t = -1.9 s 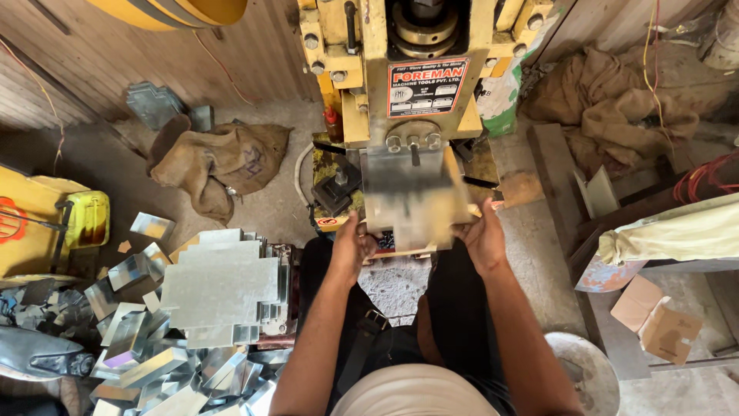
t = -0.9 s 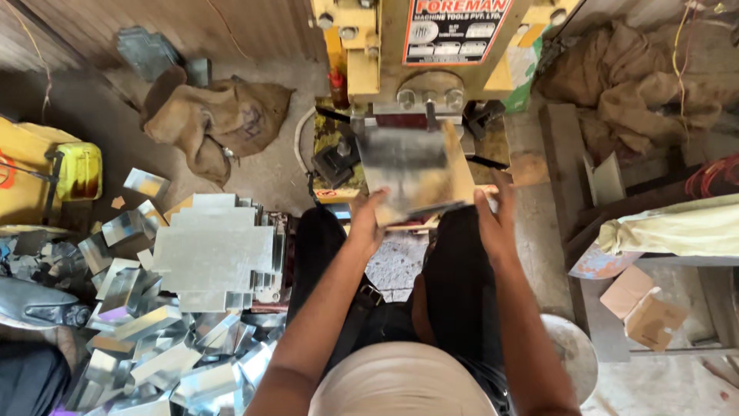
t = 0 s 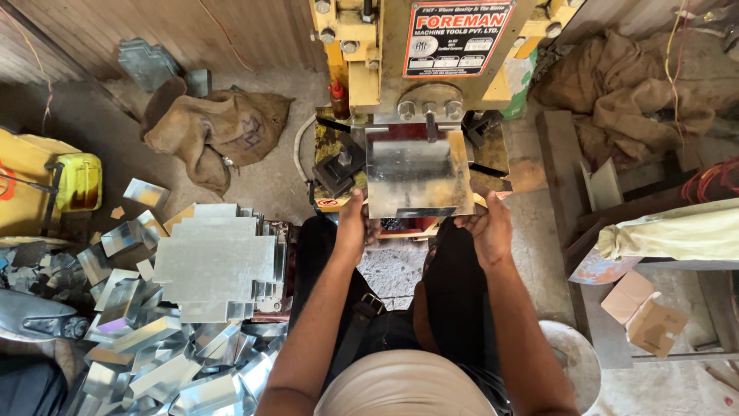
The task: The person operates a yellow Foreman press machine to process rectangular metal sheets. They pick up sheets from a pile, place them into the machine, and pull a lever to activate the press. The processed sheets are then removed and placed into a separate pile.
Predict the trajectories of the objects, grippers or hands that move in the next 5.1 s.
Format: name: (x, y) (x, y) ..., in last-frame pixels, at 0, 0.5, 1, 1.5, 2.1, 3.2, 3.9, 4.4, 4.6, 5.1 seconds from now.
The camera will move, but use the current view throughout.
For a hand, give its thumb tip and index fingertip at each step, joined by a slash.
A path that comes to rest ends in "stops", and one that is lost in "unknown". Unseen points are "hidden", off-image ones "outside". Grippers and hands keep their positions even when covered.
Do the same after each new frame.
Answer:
notched galvanized metal sheet: (417, 174) (417, 165) (419, 175) (415, 172) (420, 154) (417, 152) (418, 144) (422, 180) (408, 183) (242, 317)
left hand: (356, 189)/(377, 201) (349, 185)/(388, 213) (385, 198)/(382, 185) (386, 213)/(389, 205) (419, 174)/(419, 200) (383, 181)/(374, 165) (388, 172)/(358, 155) (394, 235)/(372, 206) (389, 260)/(383, 244) (388, 264)/(388, 254)
right hand: (493, 192)/(470, 184) (477, 161)/(460, 170) (429, 206)/(420, 206) (424, 200)/(419, 203) (446, 205)/(430, 209) (441, 174)/(463, 143) (442, 169)/(476, 142) (466, 184)/(465, 178) (449, 192)/(460, 180) (283, 281)/(282, 275)

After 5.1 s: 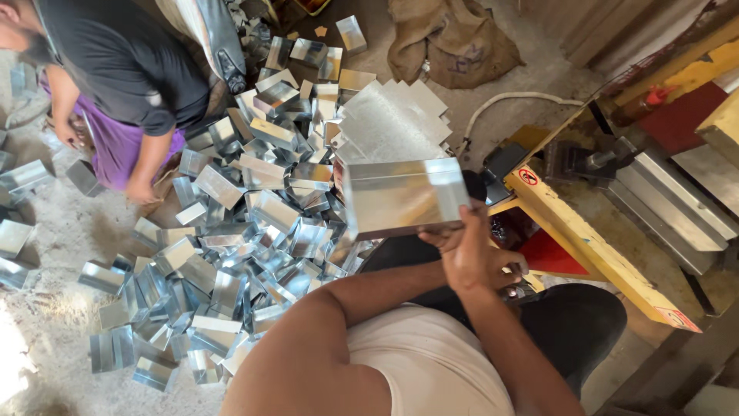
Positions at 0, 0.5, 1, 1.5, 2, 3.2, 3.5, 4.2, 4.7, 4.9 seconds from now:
notched galvanized metal sheet: (390, 129) (390, 129) (353, 124) (466, 136) (633, 256) (648, 238) (668, 265) (644, 237) (697, 230) (664, 229)
left hand: (520, 275)/(527, 268) (472, 184)/(480, 180) (347, 123)/(309, 108) (431, 137)/(422, 121) (592, 233)/(597, 220) (598, 200)/(591, 226) (607, 252)/(615, 246) (583, 225)/(581, 227) (592, 187)/(601, 210) (604, 193)/(588, 235)
right hand: (465, 207)/(462, 200) (414, 214)/(396, 213) (548, 232)/(524, 220) (575, 284)/(582, 257) (642, 321)/(647, 300) (713, 288)/(694, 271) (606, 336)/(607, 303) (670, 304)/(681, 290) outside/(712, 289) (723, 280)/(700, 262)

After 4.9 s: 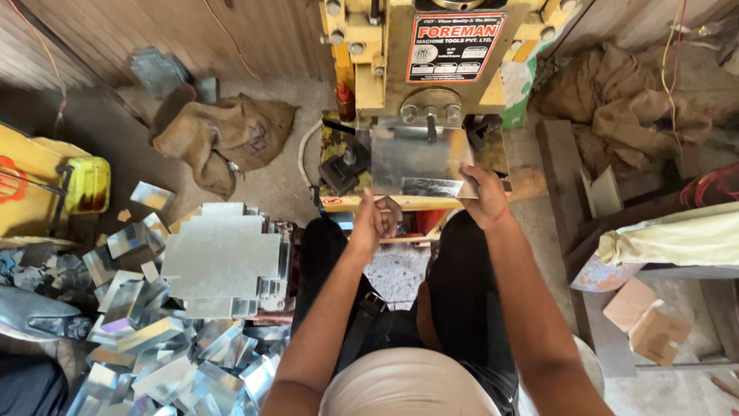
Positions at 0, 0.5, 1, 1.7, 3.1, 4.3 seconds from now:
notched galvanized metal sheet: (421, 163) (417, 166) (423, 165) (449, 194) (431, 139) hidden
left hand: (361, 185)/(390, 211) (384, 193)/(380, 180) (398, 223)/(405, 219) (421, 203)/(427, 208) (400, 162)/(370, 141) (402, 313)/(402, 312)
right hand: (474, 160)/(460, 159) (434, 198)/(426, 200) (438, 197)/(431, 203) (503, 193)/(475, 182) (454, 162)/(484, 134) (359, 332)/(351, 327)

